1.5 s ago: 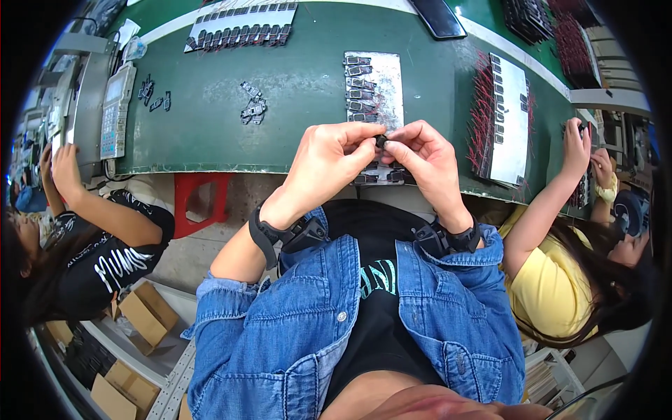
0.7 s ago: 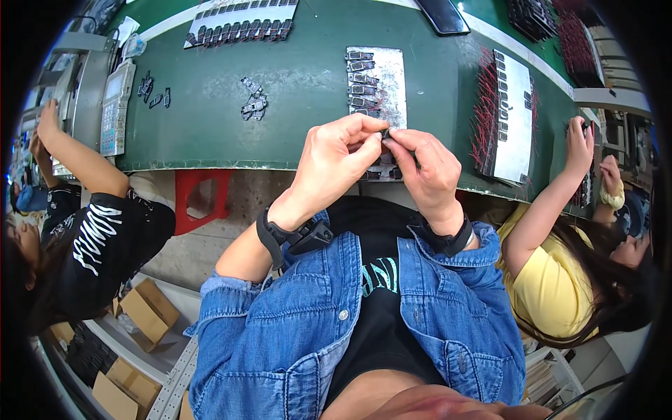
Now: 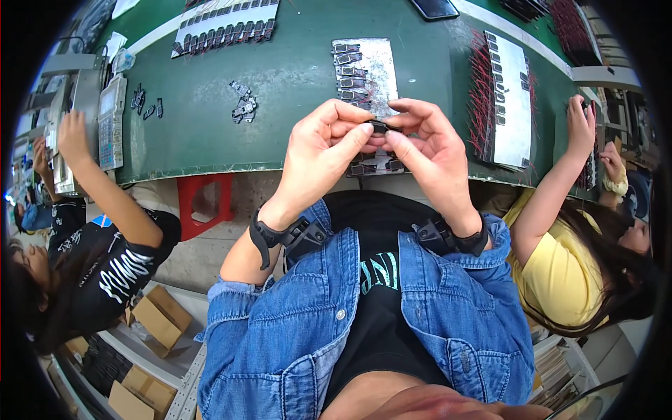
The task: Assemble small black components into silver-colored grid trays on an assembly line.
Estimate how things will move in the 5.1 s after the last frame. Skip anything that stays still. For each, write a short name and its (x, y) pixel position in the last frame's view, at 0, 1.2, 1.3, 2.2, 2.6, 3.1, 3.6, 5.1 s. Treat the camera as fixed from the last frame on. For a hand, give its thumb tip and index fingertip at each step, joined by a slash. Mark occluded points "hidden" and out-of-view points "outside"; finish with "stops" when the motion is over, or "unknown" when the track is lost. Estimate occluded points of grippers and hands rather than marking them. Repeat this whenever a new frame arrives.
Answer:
black component with red wires: (378, 126) (400, 116) (393, 115) stops
black plastic housing: hidden hidden hidden (308, 95) (364, 109) (374, 115) (377, 116) (383, 102)
small black wired speaker: hidden hidden hidden (525, 167) (374, 113) (376, 115) (379, 116) (385, 102)
left hand: (368, 128)/(371, 120) (216, 114)/(213, 104) (221, 116)/(217, 106) (287, 89)/(292, 78) (354, 109)/(355, 104) (365, 117)/(368, 115) (367, 116)/(371, 116) (224, 106)/(227, 93)
right hand: (391, 135)/(394, 106) (413, 119)/(407, 108) (416, 120)/(409, 108) (516, 161)/(520, 152) (391, 126)/(387, 116) (390, 118)/(386, 108) (387, 117)/(380, 107) (400, 103)/(397, 94)

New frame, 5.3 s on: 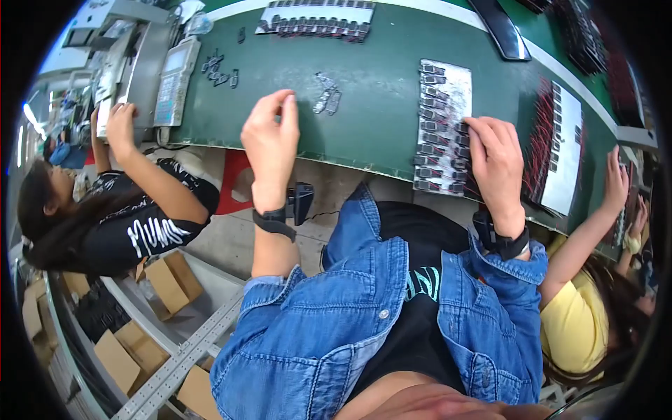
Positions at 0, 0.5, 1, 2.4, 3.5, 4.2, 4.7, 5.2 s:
black plastic housing: hidden (307, 93) (385, 106) (441, 157) (457, 112) stops
small black wired speaker: hidden hidden (571, 137) (444, 158) (459, 113) stops
black plastic housing: hidden hidden hidden (334, 105) (334, 105) (328, 101) (368, 96) (435, 135)
small black wired speaker: hidden hidden (574, 127) (574, 127) (574, 127) (573, 127) (573, 127) (474, 148)
left hand: (292, 100)/(289, 98) (308, 102)/(304, 96) (378, 109)/(388, 92) (436, 163)/(447, 147) (400, 119)/(406, 105) (320, 110)/(316, 103) (351, 100)/(357, 87) (420, 132)/(424, 124)
right hand: (473, 131)/(468, 119) (602, 190)/(606, 176) (575, 147)/(577, 139) (456, 161)/(452, 150) (470, 119)/(472, 111) (559, 153)/(557, 134) (577, 136)/(581, 125) (486, 158)/(486, 145)

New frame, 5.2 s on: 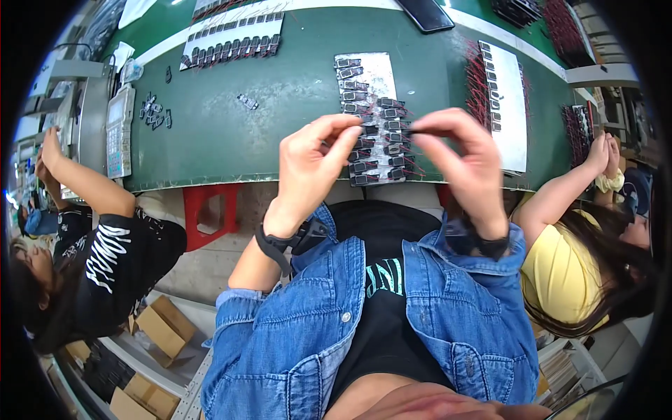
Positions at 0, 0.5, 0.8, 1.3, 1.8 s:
black plastic housing: (366, 129) (367, 137) (368, 140) (376, 140) (376, 144)
small black wired speaker: (408, 131) (374, 136) (372, 140) (379, 140) (379, 144)
left hand: (351, 129)/(354, 120) (365, 145)/(366, 123) (364, 148)/(366, 123) (369, 150)/(372, 127) (372, 152)/(376, 129)
right hand: (422, 139)/(419, 125) (384, 139)/(382, 131) stops

